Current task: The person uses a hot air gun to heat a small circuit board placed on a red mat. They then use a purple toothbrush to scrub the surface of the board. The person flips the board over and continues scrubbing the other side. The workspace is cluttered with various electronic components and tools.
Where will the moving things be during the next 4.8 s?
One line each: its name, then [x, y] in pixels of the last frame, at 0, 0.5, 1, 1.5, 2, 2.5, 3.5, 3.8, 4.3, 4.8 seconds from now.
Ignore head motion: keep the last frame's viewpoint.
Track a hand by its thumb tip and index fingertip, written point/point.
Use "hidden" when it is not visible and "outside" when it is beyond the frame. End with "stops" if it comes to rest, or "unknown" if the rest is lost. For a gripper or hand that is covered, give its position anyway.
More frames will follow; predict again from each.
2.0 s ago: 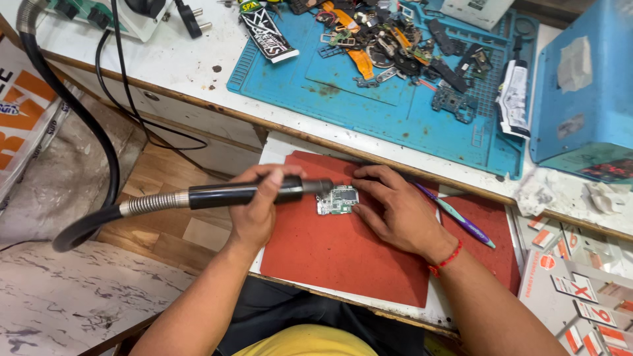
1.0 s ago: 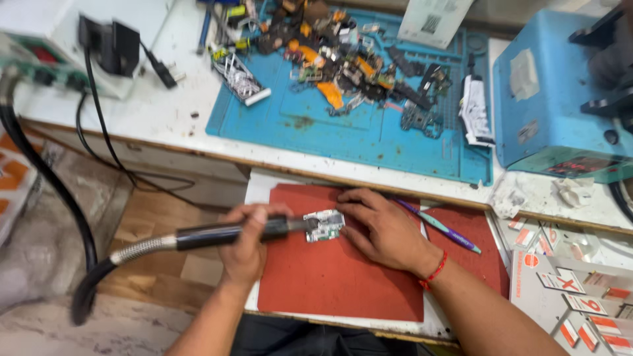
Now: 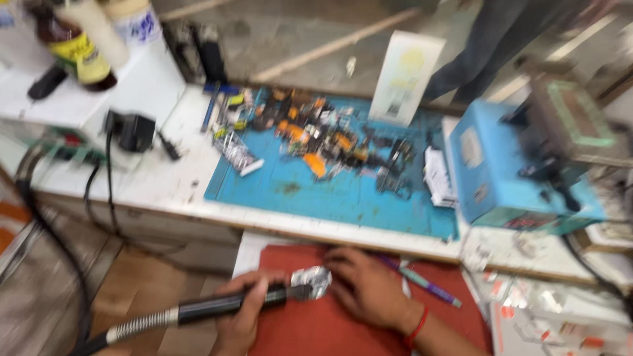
black hot air gun: [235, 303] [222, 313] [230, 308] [229, 312] [232, 312] [225, 305] [230, 320] [217, 330] [226, 330] [230, 332]
small green circuit board: [312, 282] [306, 294] [307, 293] [306, 287] [306, 290] [307, 292] [305, 290] [307, 295] stops
left hand: [263, 282]/[275, 277] [248, 287]/[259, 283] [260, 288]/[270, 279] [261, 293]/[273, 286] [262, 295]/[274, 284] [251, 282]/[265, 279] [261, 297]/[262, 288] [243, 300]/[250, 294] [256, 301]/[259, 297] [264, 312]/[266, 299]
right hand: [331, 288]/[326, 269] [326, 301]/[318, 276] [326, 299]/[318, 273] [326, 295]/[319, 270] [327, 298]/[317, 272] [328, 297]/[318, 273] [327, 296]/[317, 272] [325, 300]/[317, 278] [324, 311]/[313, 273] [331, 309]/[313, 280]

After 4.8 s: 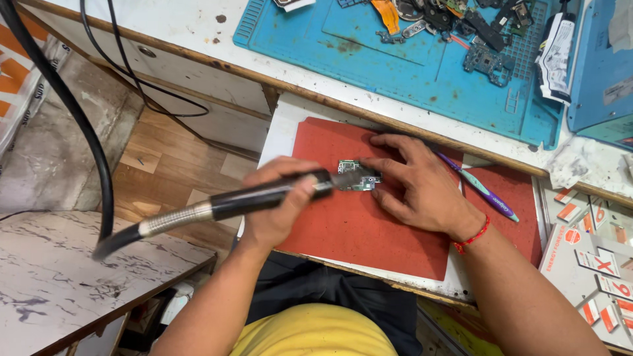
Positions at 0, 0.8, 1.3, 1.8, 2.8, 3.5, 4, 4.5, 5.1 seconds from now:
black hot air gun: [271, 195] [276, 198] [272, 195] [266, 190] [270, 196] [277, 199] [281, 205] [271, 198] [265, 191]
left hand: [312, 183]/[313, 168] [320, 187]/[318, 174] [313, 177]/[309, 166] [305, 168]/[302, 159] [311, 179]/[307, 165] [321, 188]/[316, 170] [327, 197]/[322, 178] [313, 183]/[310, 170] [303, 173]/[303, 163]
right hand: [381, 194]/[368, 159] [379, 182]/[373, 156] [379, 182]/[372, 154] [378, 181]/[372, 154] [378, 186]/[371, 161] [376, 186]/[370, 159] [375, 187]/[369, 151] [376, 188]/[375, 153] [379, 195]/[369, 157]

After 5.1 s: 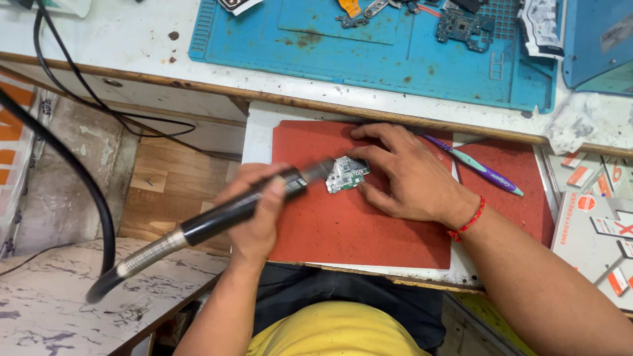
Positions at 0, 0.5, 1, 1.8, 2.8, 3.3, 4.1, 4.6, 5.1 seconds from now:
black hot air gun: [244, 208] [257, 213] [258, 218] [246, 214] [238, 207] [243, 207] [255, 216] [229, 231] [230, 223]
small green circuit board: [346, 174] [343, 167] [339, 170] [338, 172] [343, 170] [344, 167] [340, 163] [337, 164] [339, 169]
left hand: [279, 183]/[281, 171] [301, 197]/[300, 180] [304, 203]/[302, 183] [282, 190]/[279, 176] [271, 177]/[273, 168] [274, 181]/[278, 170] [295, 196]/[293, 182] [266, 214]/[270, 196] [259, 193]/[256, 182]
right hand: [368, 189]/[351, 151] [368, 175]/[357, 146] [365, 178]/[354, 150] [363, 178]/[352, 150] [366, 176]/[358, 149] [375, 173]/[356, 147] [368, 169]/[356, 143] [357, 195]/[338, 152] [356, 184]/[343, 147]

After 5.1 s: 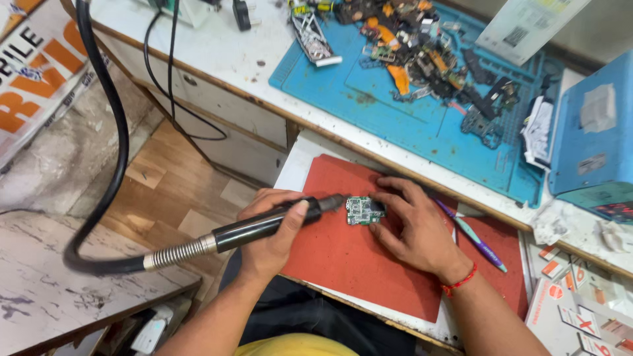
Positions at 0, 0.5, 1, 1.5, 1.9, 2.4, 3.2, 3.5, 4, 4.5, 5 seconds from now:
black hot air gun: [267, 224] [265, 227] [280, 234] [276, 237] [283, 234] [277, 231] [282, 234] [268, 224] [267, 223] [267, 223] [274, 229]
left hand: [303, 206]/[300, 197] [301, 211]/[300, 205] [314, 226]/[317, 221] [312, 228]/[314, 221] [323, 230]/[321, 217] [319, 220]/[315, 204] [324, 222]/[316, 209] [305, 203]/[300, 198] [302, 203]/[298, 196] [305, 205]/[300, 198] [315, 217]/[311, 204]

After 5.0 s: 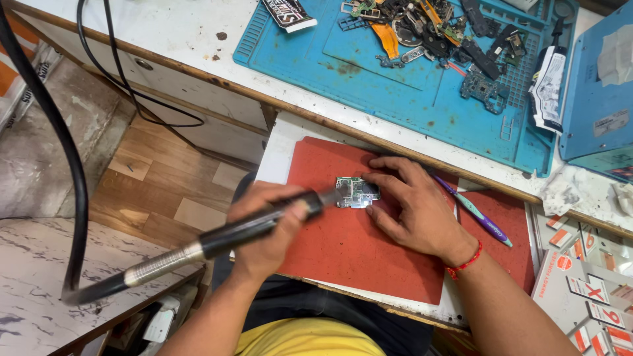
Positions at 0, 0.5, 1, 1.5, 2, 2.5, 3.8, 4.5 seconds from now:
left hand: [305, 206]/[299, 192] [312, 221]/[306, 205] [310, 218]/[306, 203] [309, 212]/[298, 195] [315, 221]/[306, 203] [299, 211]/[292, 195] [299, 210]/[296, 195] [312, 205]/[301, 188]

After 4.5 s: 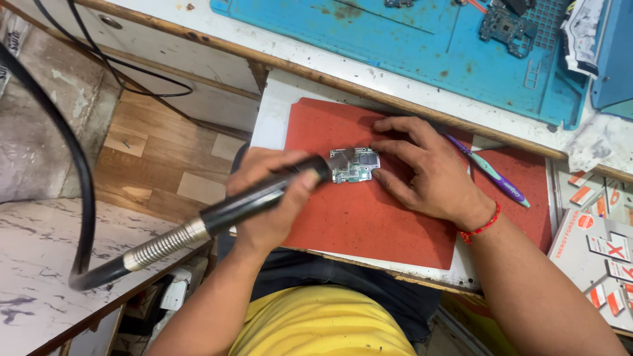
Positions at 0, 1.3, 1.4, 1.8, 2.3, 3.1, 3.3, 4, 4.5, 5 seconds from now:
black hot air gun: [266, 195] [245, 201] [243, 197] [235, 207] [247, 218] [239, 204] [239, 207] [232, 209] [232, 213] [238, 214]
left hand: [312, 177]/[300, 160] [287, 180]/[282, 166] [285, 174]/[278, 162] [280, 192]/[274, 176] [291, 204]/[285, 187] [278, 181]/[273, 170] [279, 183]/[272, 171] [275, 184]/[268, 169] [279, 194]/[273, 178] [285, 204]/[278, 177]
right hand: [380, 175]/[375, 146] [384, 167]/[380, 139] [385, 167]/[380, 139] [385, 167]/[380, 141] [369, 198]/[368, 152] [367, 188]/[368, 149] [369, 187]/[369, 147] [369, 183]/[366, 143] [371, 183]/[366, 141] [376, 185]/[368, 146]

